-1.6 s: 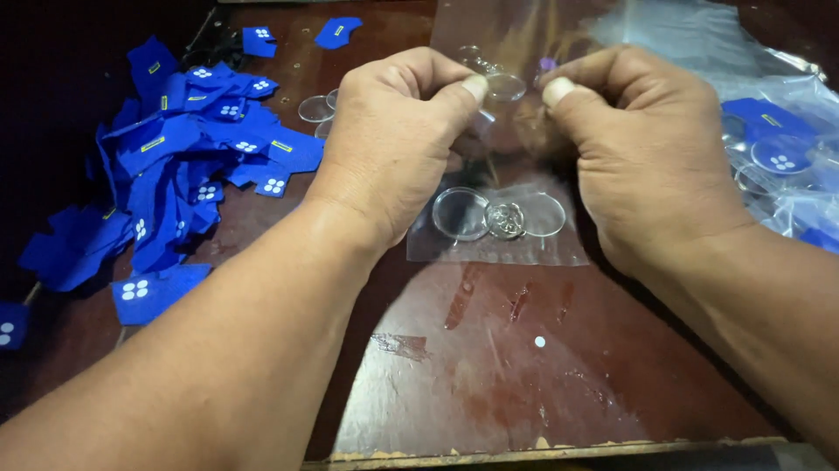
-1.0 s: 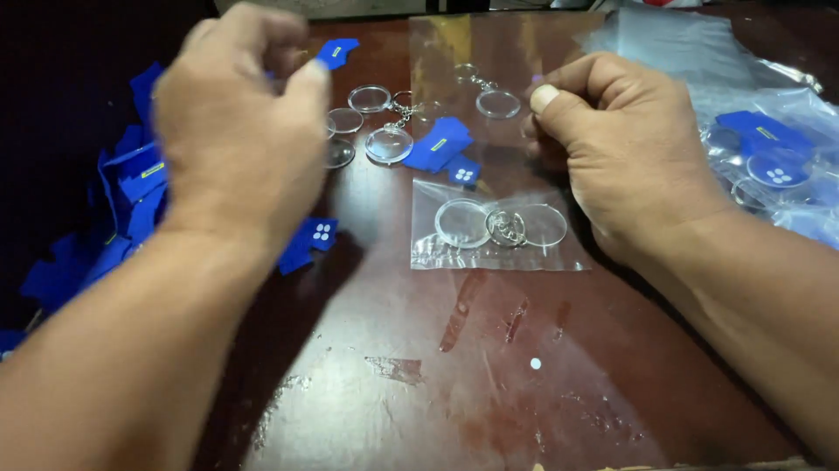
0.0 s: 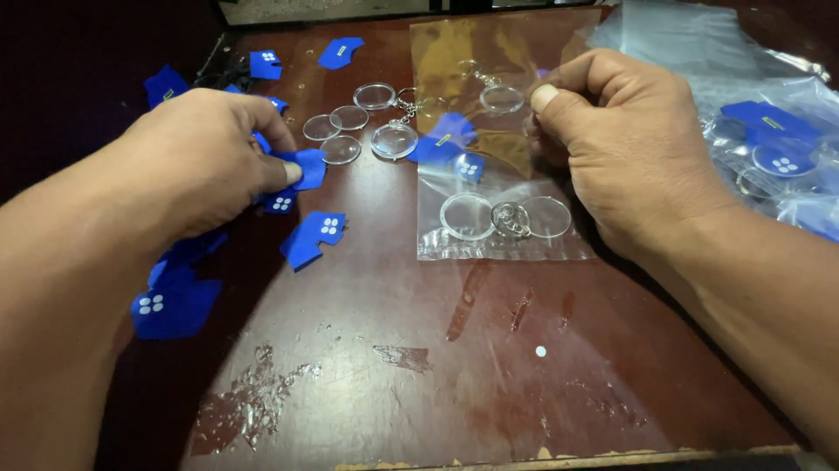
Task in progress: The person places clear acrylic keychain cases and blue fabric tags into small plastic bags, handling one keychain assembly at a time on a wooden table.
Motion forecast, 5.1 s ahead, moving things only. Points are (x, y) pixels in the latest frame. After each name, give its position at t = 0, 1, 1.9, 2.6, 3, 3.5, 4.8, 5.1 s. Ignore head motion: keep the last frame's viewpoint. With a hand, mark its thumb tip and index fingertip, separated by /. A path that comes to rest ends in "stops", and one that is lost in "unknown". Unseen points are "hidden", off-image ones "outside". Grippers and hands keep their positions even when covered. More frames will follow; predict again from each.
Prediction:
clear plastic bag containing keychain parts: (505, 139) (501, 139) (493, 181) (496, 171) (488, 171) (489, 175) (497, 177) (500, 176)
blue fabric tag with yellow label: (294, 166) (310, 70) (506, 126) (538, 87) (506, 109) (505, 108) (532, 42) (507, 52)
left hand: (300, 177)/(292, 172) (341, 77)/(323, 86) (488, 144)/(472, 152) (436, 137)/(456, 99) (452, 135)/(375, 15) (458, 101)/(442, 121) (452, 115)/(450, 136) (452, 125)/(452, 143)
right hand: (532, 91)/(541, 109) (532, 95)/(541, 106) (497, 130)/(472, 90) (561, 82)/(570, 62) (533, 93)/(541, 90) (520, 109)/(539, 93) (549, 30)/(557, 32) (518, 38)/(515, 44)

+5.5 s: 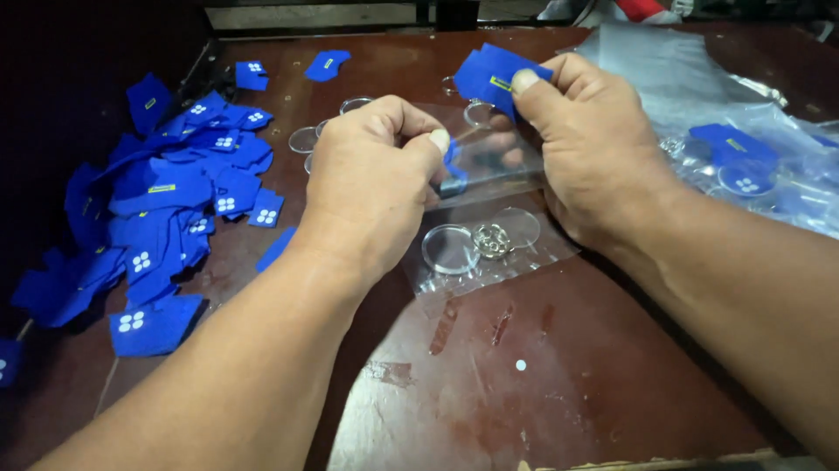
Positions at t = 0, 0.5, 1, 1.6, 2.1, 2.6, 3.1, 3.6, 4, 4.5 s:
clear plastic bag containing keychain parts: (482, 196) (483, 192) (486, 191) (482, 197) (482, 197) (492, 193) (475, 217) stops
blue fabric tag with yellow label: (501, 81) (507, 82) (498, 95) (488, 97) (494, 83) (509, 87) (489, 75) (486, 79) (483, 68) (472, 95)
left hand: (439, 145)/(441, 157) (438, 140)/(438, 156) (434, 137)/(436, 155) (423, 126)/(432, 146) (434, 125)/(438, 139) (457, 97)/(465, 117) (446, 110)/(448, 124) (432, 101)/(434, 115) (439, 108)/(438, 119) (440, 105)/(438, 116)
right hand: (513, 77)/(518, 94) (520, 77)/(521, 91) (513, 88)/(516, 103) (507, 96)/(506, 103) (516, 87)/(512, 89) (522, 84)/(533, 95) (511, 72)/(524, 80) (498, 100)/(506, 98) (497, 89)/(500, 91) (495, 103)/(495, 96)

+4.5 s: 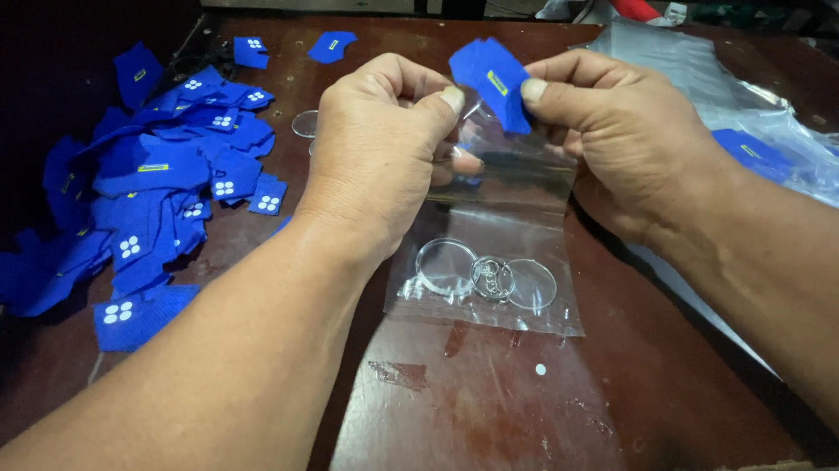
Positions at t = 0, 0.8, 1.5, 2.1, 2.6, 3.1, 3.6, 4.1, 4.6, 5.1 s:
clear plastic bag containing keychain parts: (493, 213) (493, 216) (490, 197) stops
blue fabric tag with yellow label: (496, 82) (488, 146) (482, 243) (549, 146) (571, 8) (539, 26) (539, 30) (521, 54) (522, 89) (482, 174)
left hand: (462, 91)/(460, 102) (469, 106)/(461, 117) (446, 95)/(446, 100) (455, 93)/(452, 105) (453, 96)/(452, 112) (456, 95)/(453, 111) (460, 92)/(456, 111) (460, 93)/(453, 108) (452, 91)/(454, 104) (445, 85)/(447, 99)
right hand: (518, 92)/(519, 85) (521, 56)/(510, 57) (514, 194)/(509, 183) (536, 171)/(556, 168) (564, 19)/(573, 14) (541, 37)/(543, 39) (540, 38)/(553, 49) (520, 78)/(526, 80) (531, 89)/(538, 107) (572, 88)/(575, 70)

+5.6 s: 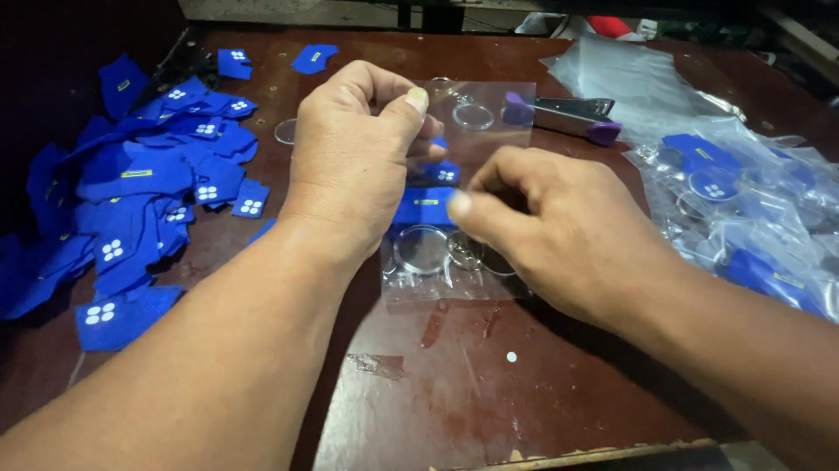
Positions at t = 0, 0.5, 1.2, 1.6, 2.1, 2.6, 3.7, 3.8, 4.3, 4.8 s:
clear plastic bag containing keychain parts: (461, 183) (465, 169) (475, 194) (470, 194) (471, 195) (471, 194) (472, 195) (470, 193) (473, 191) (480, 188)
blue fabric tag with yellow label: (427, 205) (458, 197) (550, 51) (486, 73) (498, 63) (506, 62) (496, 75) (507, 60) (513, 49) (514, 30)
left hand: (420, 95)/(422, 104) (421, 96)/(422, 105) (426, 99)/(425, 112) (427, 98)/(426, 110) (427, 99)/(424, 111) (430, 101)/(427, 113) (426, 100)/(426, 113) (428, 100)/(425, 113) (436, 108)/(430, 117) (435, 105)/(427, 117)
right hand: (458, 202)/(472, 225) (474, 198)/(484, 189) (572, 71)/(571, 57) (508, 71)/(517, 79) (506, 99)/(516, 88) (516, 87)/(519, 94) (508, 105)/(509, 107) (521, 80)/(510, 95) (524, 72)/(529, 76) (530, 40)/(535, 57)

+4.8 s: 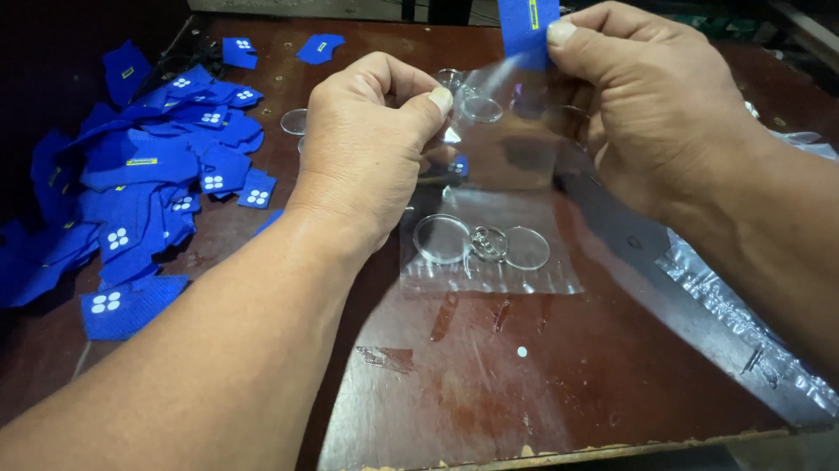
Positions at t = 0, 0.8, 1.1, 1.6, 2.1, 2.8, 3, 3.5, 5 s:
blue fabric tag with yellow label: (530, 18) (535, 47) (531, 64) (547, 56) (502, 113) (531, 137) (532, 154) (571, 125) (523, 57)
left hand: (446, 95)/(438, 107) (450, 109)/(441, 104) (449, 108)/(445, 109) (453, 116)/(447, 111) (454, 124)/(447, 119) (452, 114)/(445, 113) stops
right hand: (546, 28)/(551, 46) (529, 91)/(539, 88) (531, 96)/(540, 107) (544, 93)/(552, 103) (540, 97)/(540, 107) (545, 89)/(544, 87) (537, 114)/(520, 105) (572, 80)/(554, 72) (540, 67)/(556, 69)

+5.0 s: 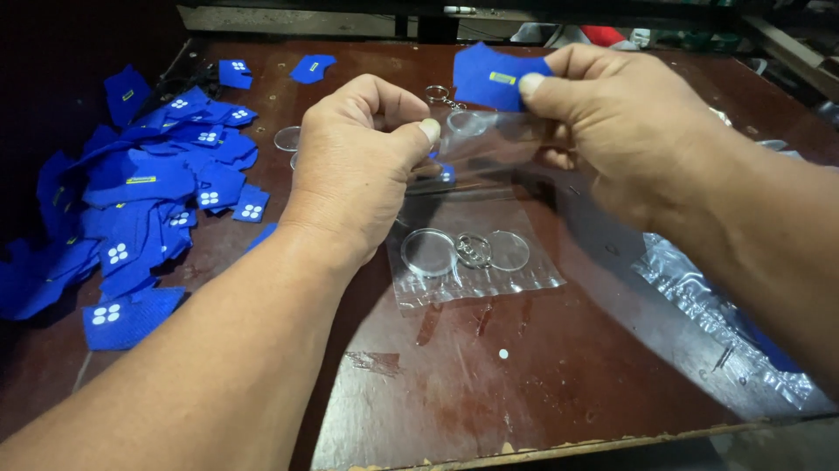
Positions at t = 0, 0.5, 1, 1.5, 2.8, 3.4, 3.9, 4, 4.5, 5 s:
blue fabric tag with yellow label: (501, 77) (500, 122) (509, 82) (507, 108) (532, 63) (520, 82) (528, 89) (526, 82) (522, 74) (504, 102)
left hand: (434, 128)/(425, 122) (446, 126)/(434, 133) (445, 134)/(427, 139) (443, 131)/(427, 135) (439, 136)/(429, 136) (441, 134)/(431, 137) stops
right hand: (517, 86)/(531, 88) (516, 106)/(523, 103) (537, 59)/(551, 66) (524, 81)/(544, 85) (544, 49)/(566, 46) (535, 89)/(535, 62) (542, 83)/(540, 66) (546, 81)/(549, 63) (537, 92)/(547, 66) (518, 105)/(533, 94)

